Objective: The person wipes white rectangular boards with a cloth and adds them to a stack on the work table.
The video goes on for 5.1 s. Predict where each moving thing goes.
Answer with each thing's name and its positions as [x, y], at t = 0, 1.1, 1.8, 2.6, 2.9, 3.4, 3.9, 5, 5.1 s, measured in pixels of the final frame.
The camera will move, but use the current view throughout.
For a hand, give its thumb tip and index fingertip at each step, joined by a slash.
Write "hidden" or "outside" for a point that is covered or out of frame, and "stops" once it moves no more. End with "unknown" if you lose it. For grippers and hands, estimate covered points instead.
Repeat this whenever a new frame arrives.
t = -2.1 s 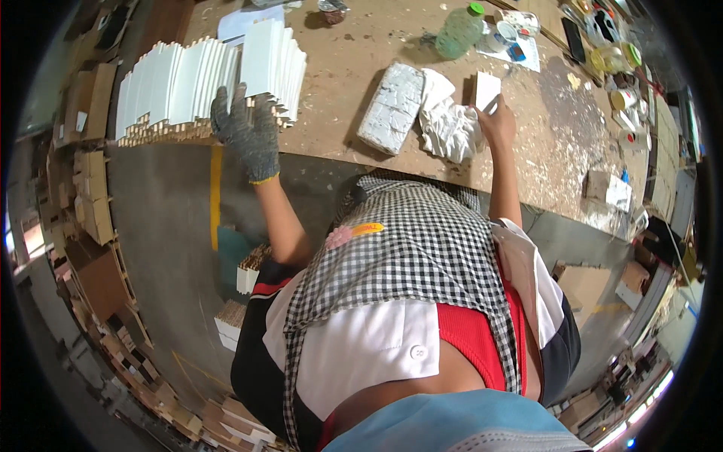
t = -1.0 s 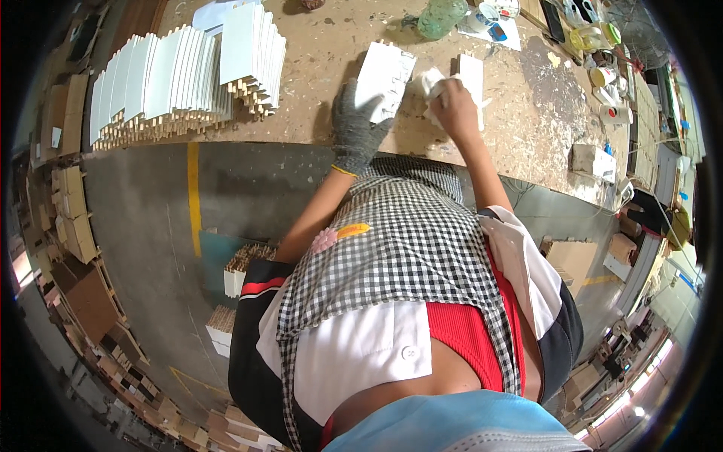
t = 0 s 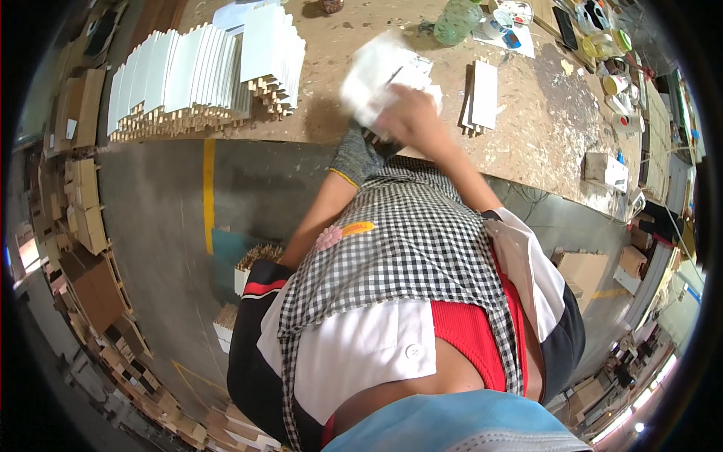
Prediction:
white wiping cloth: [375, 75] [402, 85] [575, 152] [538, 136] [528, 115] [394, 74] [407, 72] [440, 158] [440, 158]
white doweled boards: [404, 90] [391, 112] [255, 37] [233, 92] stops
white doweled boards: [485, 94] [485, 94] [485, 94] [446, 78] [396, 86] [388, 110] [397, 105] [383, 113] [385, 114]
small blue scraper: [511, 40] [511, 40] [511, 40] [511, 40] [511, 40] [511, 40] [511, 40] [456, 99] [440, 89]
left hand: [366, 106]/[387, 101] [396, 135]/[380, 113] [281, 70]/[239, 53] [450, 115]/[454, 105] [392, 129]/[399, 92] [397, 134]/[354, 96] [393, 133]/[360, 99] [360, 146]/[343, 114] [363, 146]/[345, 113]
right hand: [398, 110]/[393, 98] [411, 90]/[409, 84] [585, 161]/[580, 146] [559, 144]/[555, 129] [550, 115]/[534, 100] [409, 89]/[406, 76] [417, 87]/[415, 76] [463, 99]/[462, 76] [444, 88]/[438, 66]

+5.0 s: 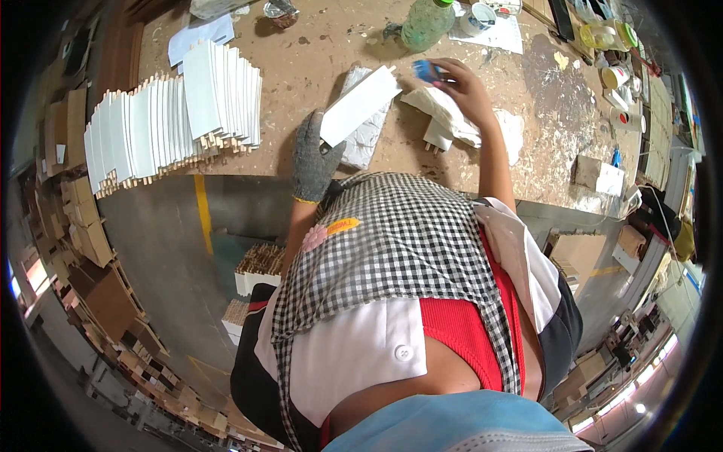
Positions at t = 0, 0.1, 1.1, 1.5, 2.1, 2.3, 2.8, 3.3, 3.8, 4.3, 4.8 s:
white wiping cloth: [463, 118] [463, 118] [463, 118] [463, 118] [463, 118] [463, 118] [463, 118] [463, 118] [463, 118] [460, 114] [339, 96]
white doweled boards: [358, 105] [361, 106] [347, 109] [345, 117] [349, 105] [360, 98] [362, 84] [357, 73] [348, 93] [342, 114] [342, 91]
small blue scraper: [426, 71] [404, 59] [396, 64] [415, 68] [300, 153] [323, 135] [331, 122] [320, 106] [394, 110] [507, 35] [507, 35]
left hand: [342, 144]/[319, 113] [344, 143]/[322, 112] [339, 145]/[308, 108] [301, 121]/[331, 121] [319, 119]/[335, 118] [338, 122]/[340, 112] [347, 122]/[335, 97] [311, 84]/[337, 83] [307, 98]/[339, 99] [324, 132]/[334, 123] [336, 119]/[339, 101]
right hand: [439, 81]/[435, 59] [418, 72]/[408, 51] [425, 69]/[422, 48] [435, 77]/[437, 53] [371, 134]/[346, 125] [382, 124]/[356, 116] [388, 112]/[358, 103] [372, 97]/[338, 86] [429, 112]/[413, 95] [485, 78]/[495, 71] [404, 90]/[402, 68]

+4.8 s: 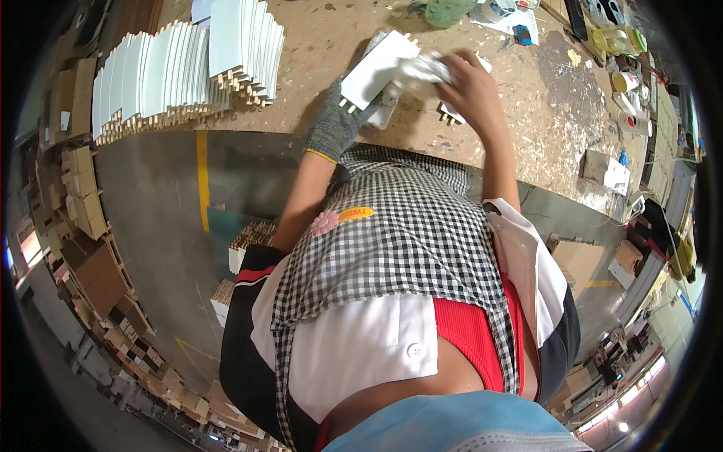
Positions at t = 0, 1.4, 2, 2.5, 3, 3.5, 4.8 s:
white wiping cloth: [424, 69] [478, 33] [583, 145] [572, 164] [562, 84] [476, 40] [438, 62]
white doweled boards: [378, 70] [404, 109] [253, 1] [261, 5] stops
white doweled boards: [456, 107] [456, 107] [456, 107] [478, 77] [434, 68] [416, 78] [396, 97]
left hand: [363, 98]/[368, 81] [369, 143]/[384, 106] [281, 14]/outside [472, 115]/[476, 87] [407, 104]/[417, 70] [402, 121]/[371, 79] [366, 96]/[383, 98]
right hand: [438, 83]/[441, 61] [489, 30]/[484, 33] [576, 154]/[571, 145] [569, 183]/[561, 166] [492, 93]/[494, 78] [446, 48]/[451, 54] [428, 77]/[427, 78]

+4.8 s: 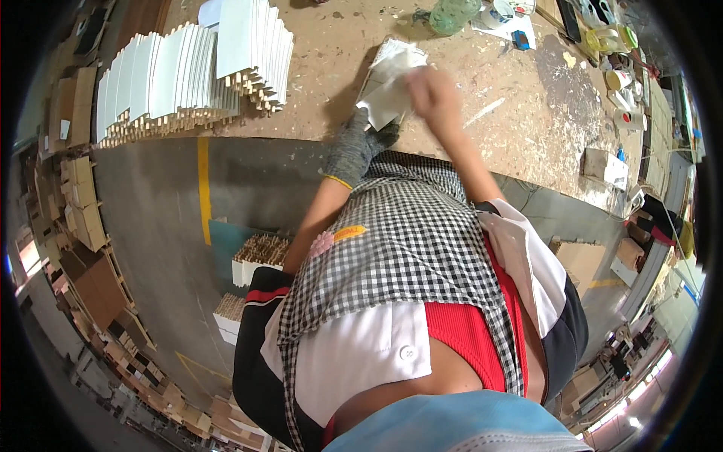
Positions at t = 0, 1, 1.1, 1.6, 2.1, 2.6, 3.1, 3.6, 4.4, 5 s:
white wiping cloth: [391, 81] [454, 103] [475, 84] [462, 51] outside [491, 40] outside [404, 58] [453, 32] [492, 71]
white doweled boards: [384, 104] [393, 79] [391, 79] [389, 89] [393, 87] [391, 87] [397, 84] [381, 96] [392, 77] [353, 75]
green plastic bottle: [453, 14] [453, 14] [453, 14] [453, 14] [452, 15] [519, 10] [455, 10] [451, 3] stops
left hand: [355, 106]/[373, 105] [367, 109]/[336, 81] [383, 115]/[346, 76] [382, 123]/[347, 93] [385, 122]/[357, 92] [381, 124]/[353, 96] [389, 119]/[361, 90] [389, 116]/[363, 92] [384, 99]/[357, 81] [329, 114]/[313, 102]
right hand: [413, 80]/[412, 81] [480, 94]/[467, 96] [489, 79]/[477, 74] [480, 46]/[477, 48] outside [525, 26]/[508, 14] outside [392, 77]/[391, 66] [467, 35]/[460, 40] [510, 82]/[515, 71]

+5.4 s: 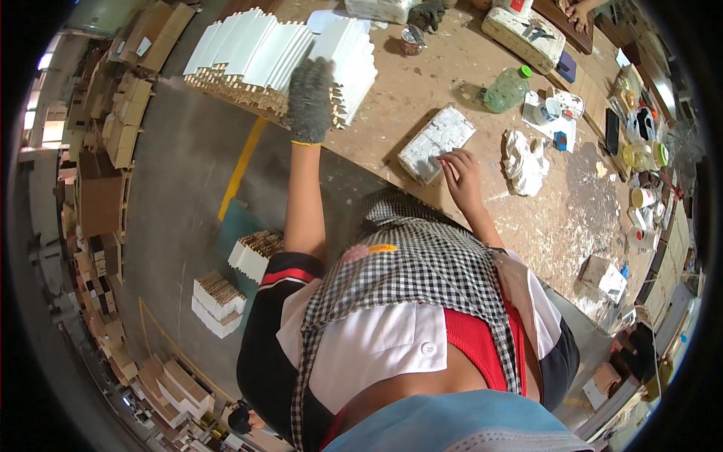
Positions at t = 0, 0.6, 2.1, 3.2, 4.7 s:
white doweled boards: [330, 54] [322, 42] [343, 54] [332, 77] [328, 73]
stack of white boards: [348, 70] [324, 55] [342, 63] [332, 81] [327, 76]
left hand: [325, 84]/[330, 64] [314, 38]/[320, 38] [331, 109]/[327, 101] [333, 52]/[338, 56] [324, 41]/[334, 48]
right hand: [444, 164]/[444, 159] [350, 41]/[354, 49] [356, 31]/[357, 46] [366, 54]/[348, 64] [365, 51]/[354, 62]

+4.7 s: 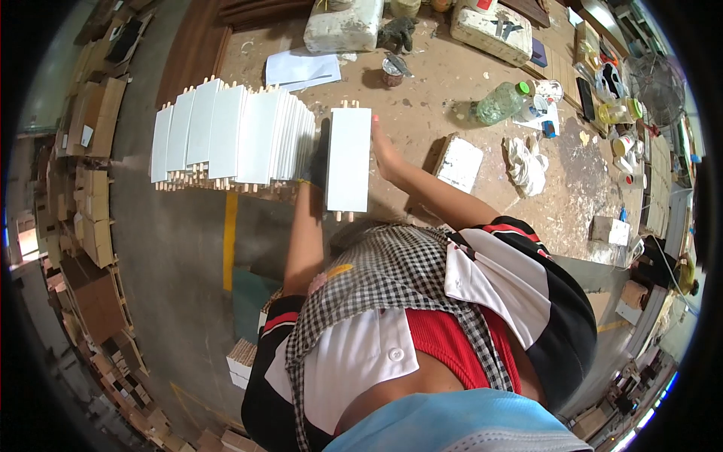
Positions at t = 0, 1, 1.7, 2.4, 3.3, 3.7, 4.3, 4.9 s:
stack of white boards: [348, 162] [351, 158] [342, 168] [348, 179] stops
small bundle of white boards: hidden [268, 137] [268, 137] [267, 143] [271, 160] [284, 159] [342, 167] [348, 156]
left hand: [329, 119]/[335, 118] [297, 196]/[324, 180] [295, 214]/[315, 201] [263, 190]/[262, 170] [294, 213]/[290, 194] [312, 216]/[307, 195] [344, 225]/[338, 212] [367, 205]/[313, 155]
right hand: [376, 117]/[358, 126] [319, 91]/[328, 98] [325, 89]/[333, 103] [267, 100]/[271, 90] [267, 126]/[271, 110] [273, 124]/[275, 97] [354, 128]/[357, 106] [384, 127]/[375, 107]

